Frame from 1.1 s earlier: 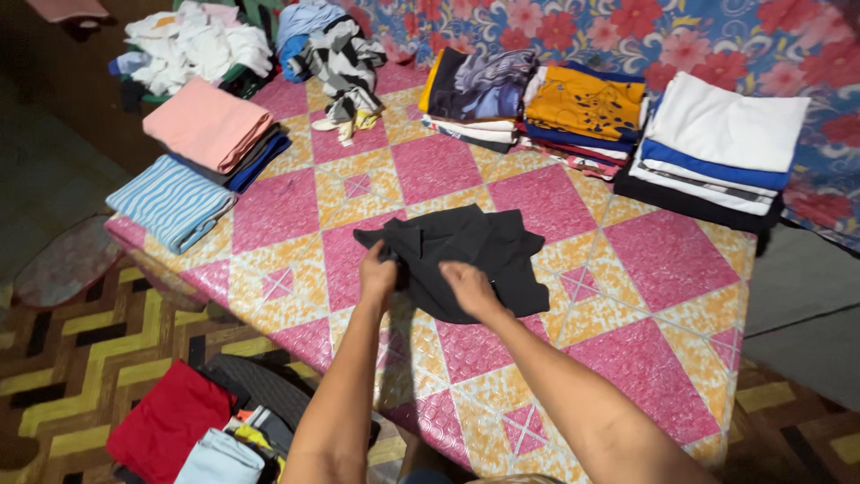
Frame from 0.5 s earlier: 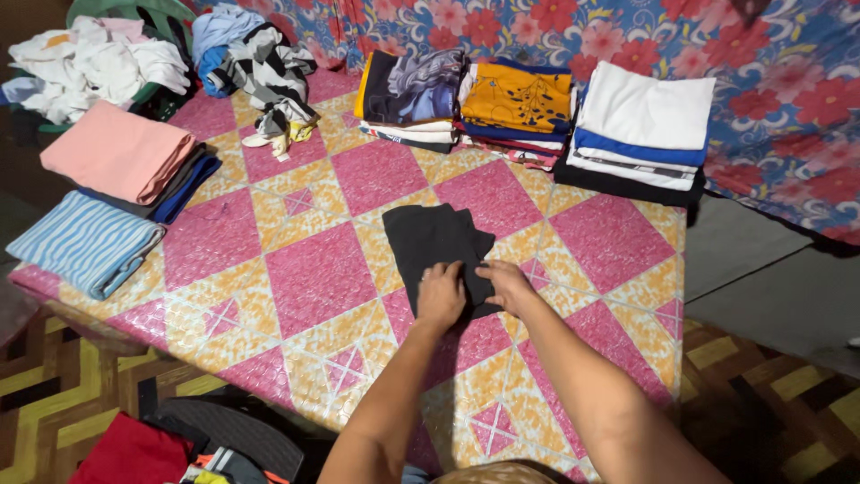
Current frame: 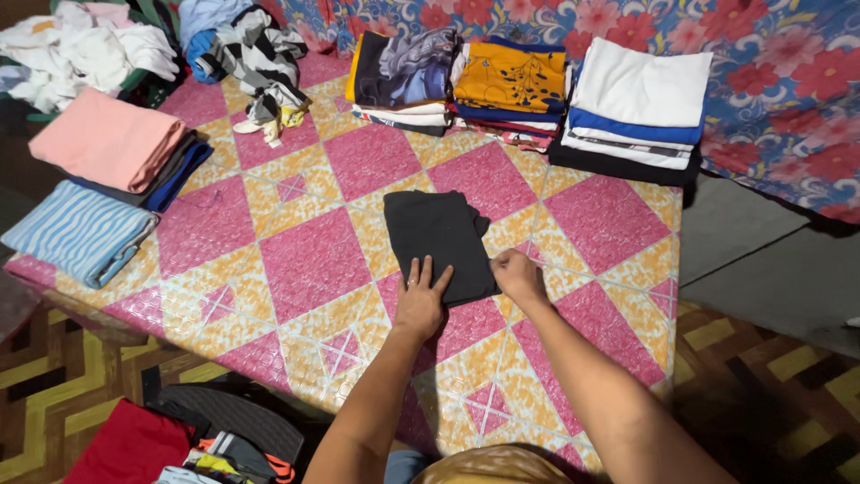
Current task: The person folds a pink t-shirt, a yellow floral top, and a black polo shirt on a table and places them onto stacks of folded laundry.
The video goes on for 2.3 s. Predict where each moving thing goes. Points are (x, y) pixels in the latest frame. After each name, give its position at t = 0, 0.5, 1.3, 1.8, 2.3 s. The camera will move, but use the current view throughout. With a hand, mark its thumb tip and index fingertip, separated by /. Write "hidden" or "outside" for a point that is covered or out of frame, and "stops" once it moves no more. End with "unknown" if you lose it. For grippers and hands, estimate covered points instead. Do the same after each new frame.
black polo shirt: (439, 245) (438, 240) (200, 147) outside (72, 154)
left hand: (441, 304)/(449, 267) (418, 274)/(387, 261) (154, 164)/(152, 162) outside (93, 188)/(51, 174)
right hand: (489, 266)/(499, 266) (476, 246)/(478, 235) (186, 73)/(187, 85) (17, 35)/outside (148, 145)/(138, 135)

